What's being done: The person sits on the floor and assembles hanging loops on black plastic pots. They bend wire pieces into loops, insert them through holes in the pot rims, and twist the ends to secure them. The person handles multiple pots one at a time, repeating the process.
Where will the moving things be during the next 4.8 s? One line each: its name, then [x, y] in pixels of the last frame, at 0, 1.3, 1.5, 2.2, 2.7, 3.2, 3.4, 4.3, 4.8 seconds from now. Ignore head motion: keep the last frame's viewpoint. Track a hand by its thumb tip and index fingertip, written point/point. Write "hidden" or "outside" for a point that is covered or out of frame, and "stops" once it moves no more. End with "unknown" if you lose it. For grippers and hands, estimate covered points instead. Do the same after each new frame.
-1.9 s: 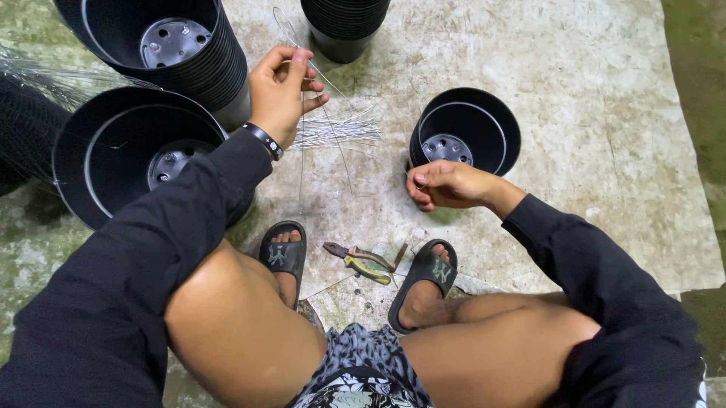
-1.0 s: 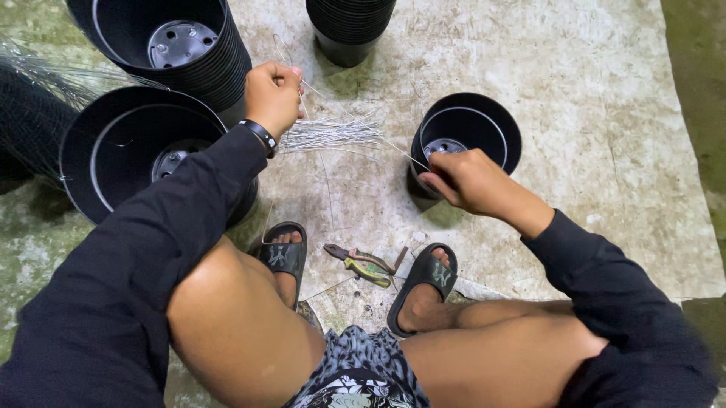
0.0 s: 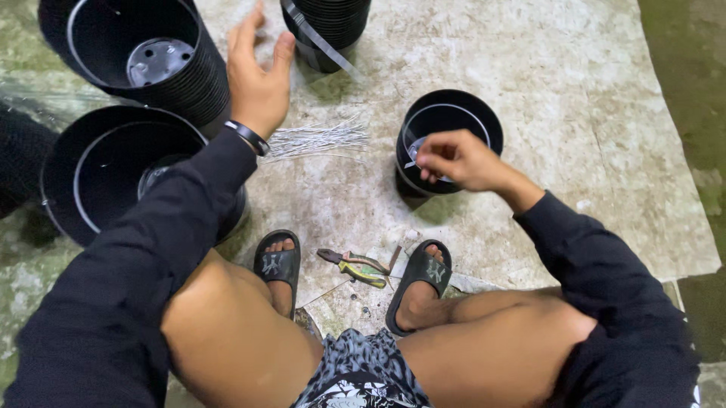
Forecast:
black plastic pot: [450, 136] [460, 142] [446, 182] [425, 238] [418, 247] [418, 247] [408, 242] [407, 229] [405, 231]
three-legged wire hanger with hook: [323, 48] outside outside outside outside [427, 13] outside [427, 13] [424, 3]
left hand: [289, 39]/[271, 15] [376, 167]/[396, 169] [347, 209]/[373, 206] [322, 271]/[340, 234] [288, 87]/[313, 85] [292, 128]/[297, 129] [308, 128]/[315, 130] [319, 118]/[328, 122] [319, 118]/[327, 125]
right hand: [420, 159]/[421, 166] [566, 41]/[560, 47] [567, 44]/[561, 53] [586, 115]/[581, 115] [557, 148]/[549, 150] [533, 188]/[526, 183] [530, 196]/[523, 188] [533, 219]/[532, 219] [528, 222]/[529, 222]

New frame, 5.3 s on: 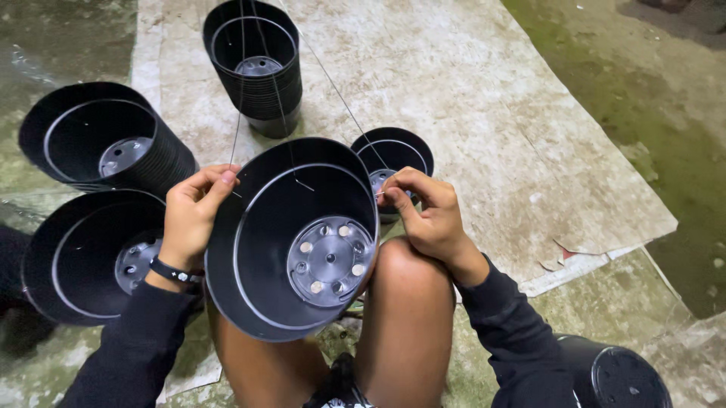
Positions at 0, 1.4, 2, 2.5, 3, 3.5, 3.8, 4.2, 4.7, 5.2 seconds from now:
black plastic pot: [294, 238] [278, 235] [285, 235] [279, 231] [245, 235] [244, 230] [221, 244] [301, 259] [315, 249] [312, 246]
three-legged wire hanger with hook: [270, 62] [316, 57] [289, 46] [312, 41] [298, 51] [291, 63] [203, 82] [269, 141] [291, 129] [289, 132]
left hand: [230, 177]/[236, 185] [237, 196]/[237, 207] [241, 191]/[240, 205] [236, 195]/[234, 208] [224, 184]/[221, 181] [204, 181]/[201, 176] [223, 186]/[216, 182] [285, 212]/[278, 206] [298, 208]/[292, 202] [296, 206]/[287, 201]
right hand: [390, 190]/[386, 195] [358, 177]/[364, 153] [344, 174]/[352, 159] [348, 161]/[357, 160] [263, 239]/[274, 195] [238, 266]/[247, 247] [307, 227]/[291, 204] [363, 227]/[355, 215] [370, 230]/[361, 217] [362, 235]/[354, 218]

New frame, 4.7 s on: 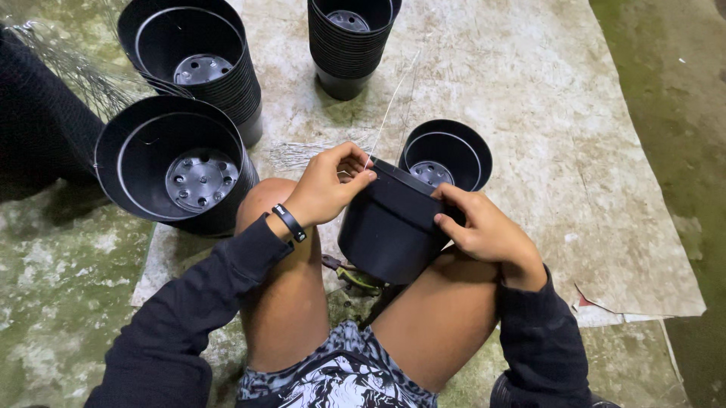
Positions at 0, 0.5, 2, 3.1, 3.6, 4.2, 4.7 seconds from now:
black plastic pot: [395, 222] [394, 218] [388, 207] [382, 197] [378, 197] stops
three-legged wire hanger with hook: [395, 96] [391, 99] [392, 84] [380, 70] [391, 76] [393, 76] [398, 71]
left hand: [373, 176]/[368, 168] [371, 174]/[364, 166] [395, 208]/[395, 186] [394, 211]/[389, 202] [392, 216]/[388, 208] [392, 213]/[386, 205] [394, 211]/[388, 206]
right hand: [437, 220]/[432, 205] [429, 223]/[426, 203] [397, 229]/[404, 211] [403, 194]/[403, 180] [401, 186]/[404, 187] [403, 188]/[405, 186] [401, 171]/[403, 175]

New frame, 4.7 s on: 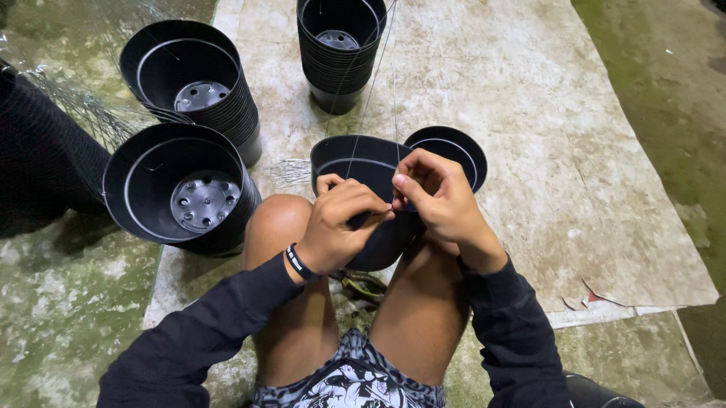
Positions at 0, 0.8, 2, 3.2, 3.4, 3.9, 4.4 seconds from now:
black plastic pot: [372, 204] [370, 207] [424, 140] [435, 118] [407, 155] [445, 160] [372, 177]
three-legged wire hanger with hook: [383, 85] [376, 87] [375, 57] [385, 40] [390, 39] [417, 14] [418, 77]
left hand: [391, 217]/[384, 213] [381, 221]/[384, 207] [385, 157]/[374, 156] [373, 96]/[372, 113] [346, 102]/[340, 117] [362, 128]/[372, 132] [390, 194]/[385, 182]
right hand: [394, 178]/[397, 182] [392, 187]/[392, 185] [406, 194]/[414, 191] [417, 143]/[422, 129] [465, 121]/[461, 128] [518, 113]/[506, 114] [437, 162]/[434, 152]

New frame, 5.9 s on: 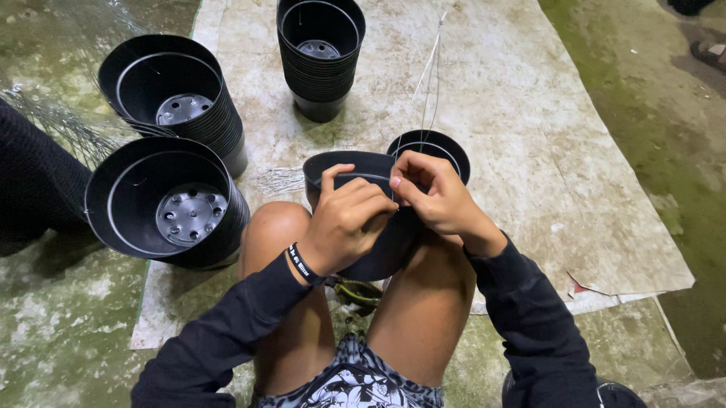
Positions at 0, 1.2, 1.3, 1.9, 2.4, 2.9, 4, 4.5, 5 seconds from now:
black plastic pot: [365, 213] [374, 212] [381, 202] [416, 101] [410, 95] [361, 131] [337, 253] [334, 236] [357, 213]
three-legged wire hanger with hook: [425, 91] [438, 94] [441, 80] [421, 59] [371, 96] [299, 125] [286, 148] [290, 122] [303, 96]
left hand: [388, 216]/[391, 211] [387, 211]/[381, 202] [385, 194]/[377, 186] [364, 122]/[353, 118] [356, 120]/[352, 131] [308, 122]/[298, 114] [278, 93]/[295, 114] [278, 69]/[288, 81] unknown
right hand: [390, 182]/[396, 188] [417, 235]/[417, 211] [413, 226]/[415, 206] [380, 156]/[388, 159] [374, 152]/[376, 155] [373, 210]/[351, 196] [362, 299]/[338, 275] [348, 284]/[328, 262] [363, 258]/[349, 234]

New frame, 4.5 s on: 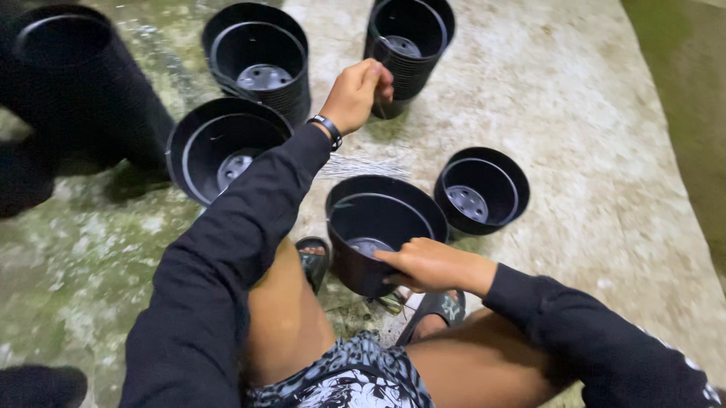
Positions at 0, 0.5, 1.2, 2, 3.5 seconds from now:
black plastic pot: [383, 232] [400, 217] [243, 112] [225, 151] [245, 152]
three-legged wire hanger with hook: [372, 113] [392, 91] [211, 29] [185, 59] hidden
right hand: [390, 283]/[375, 256] [409, 261]/[400, 234] [271, 190]/[259, 168] [235, 210]/[235, 201] [333, 235]/[328, 213]

